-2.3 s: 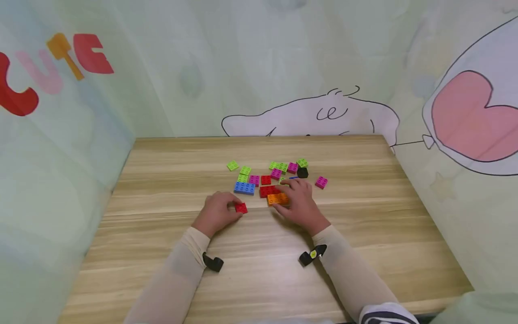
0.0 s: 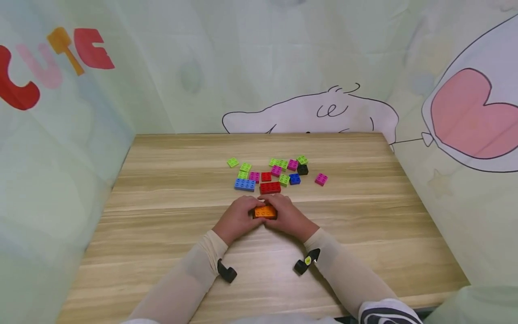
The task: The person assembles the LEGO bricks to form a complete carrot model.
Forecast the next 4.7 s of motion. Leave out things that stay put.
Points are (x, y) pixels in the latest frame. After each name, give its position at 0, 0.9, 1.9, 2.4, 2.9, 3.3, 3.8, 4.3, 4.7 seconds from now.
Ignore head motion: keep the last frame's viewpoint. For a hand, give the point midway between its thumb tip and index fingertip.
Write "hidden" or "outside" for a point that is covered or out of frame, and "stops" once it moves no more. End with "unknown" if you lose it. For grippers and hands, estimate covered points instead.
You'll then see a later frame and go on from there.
long orange brick: (265, 212) (265, 210) (262, 211) (262, 210) (262, 209) (260, 201) stops
long red brick: (270, 187) (270, 187) (270, 187) (270, 187) (270, 187) (273, 190) (271, 197) stops
left hand: (256, 212) (257, 211) (254, 213) (253, 213) (254, 209) (251, 201) stops
right hand: (250, 209) (252, 207) (252, 207) (254, 202) (261, 186) (264, 190) (260, 198) stops

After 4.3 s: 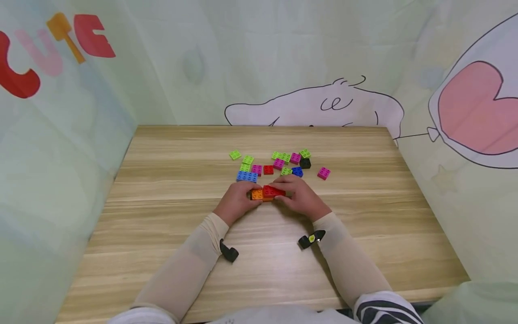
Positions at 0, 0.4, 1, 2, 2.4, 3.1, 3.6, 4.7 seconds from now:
long light blue brick: (247, 177) (247, 177) (247, 177) (244, 182) (253, 190) (257, 191) stops
left hand: (253, 195) (253, 193) (252, 188) (241, 182) (250, 190) (252, 193) stops
right hand: (262, 192) (260, 191) (260, 192) (260, 191) (261, 191) (259, 192) (259, 192) (284, 177)

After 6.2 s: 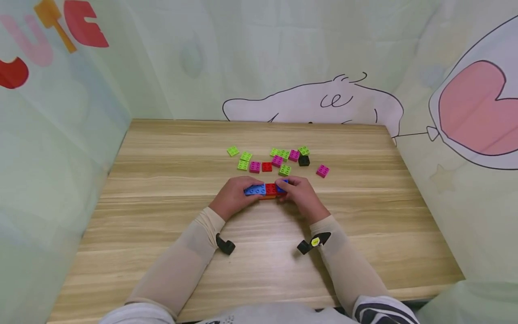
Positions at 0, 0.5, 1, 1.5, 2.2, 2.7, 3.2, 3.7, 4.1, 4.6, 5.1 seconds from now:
pink square brick: (322, 171) (322, 171) (323, 170) (291, 175) (271, 186) stops
pink square brick: (254, 167) (254, 167) (254, 167) (254, 167) (254, 167) (254, 167) (254, 167) (254, 168) (250, 173) (247, 187) (248, 188)
left hand: (254, 190) (254, 190) (254, 190) (253, 190) (253, 190) (252, 190) (246, 171) (249, 169) (244, 174) (242, 188) (242, 189)
right hand: (266, 180) (267, 180) (311, 166) (280, 175) (258, 186) stops

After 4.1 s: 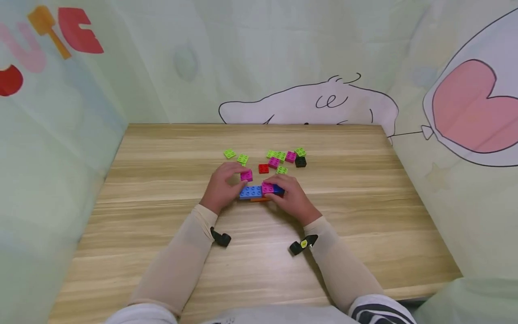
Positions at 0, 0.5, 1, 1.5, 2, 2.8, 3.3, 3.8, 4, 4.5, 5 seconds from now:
pink square brick: (246, 176) (244, 189) (245, 190) stops
lime green square brick: (282, 169) (282, 169) (282, 169) (282, 169) (281, 171) (257, 186) stops
left hand: (240, 176) (238, 191) stops
right hand: (254, 188) (254, 188) (254, 188) (269, 169) (271, 169) (247, 188) (247, 190) (248, 190) (249, 189) (248, 190) (286, 159)

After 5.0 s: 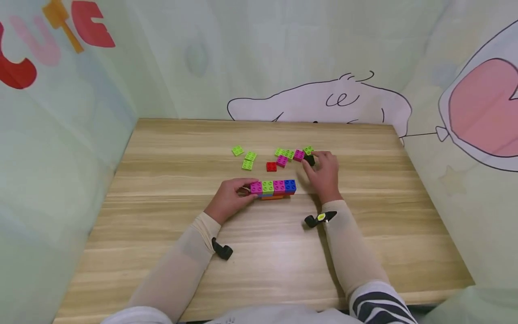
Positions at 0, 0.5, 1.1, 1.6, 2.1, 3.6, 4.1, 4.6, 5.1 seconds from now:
black square brick: (309, 160) (311, 158) (288, 183) stops
pink square brick: (282, 161) (282, 161) (282, 161) (282, 161) (282, 161) (269, 169) (275, 185) stops
left hand: (249, 189) (250, 189) (249, 189) (249, 189) (249, 188) (261, 170) (267, 187) stops
right hand: (294, 157) (297, 158) (275, 183) (273, 184) (273, 182) (274, 187) stops

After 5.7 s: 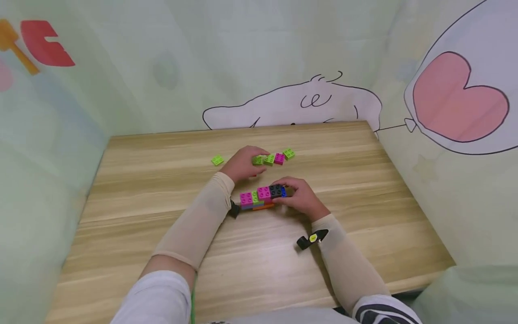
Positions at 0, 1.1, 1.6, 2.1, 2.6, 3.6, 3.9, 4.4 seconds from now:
lime green square brick: (269, 159) (244, 176) (250, 190) stops
lime green square brick: (289, 154) (289, 154) (289, 154) (289, 154) (289, 154) (290, 154) (285, 162) (269, 185)
left hand: (258, 162) (236, 178) (240, 195) stops
right hand: (262, 193) (262, 190) (260, 190) (259, 190) (260, 185) (279, 153) (275, 163) (257, 187)

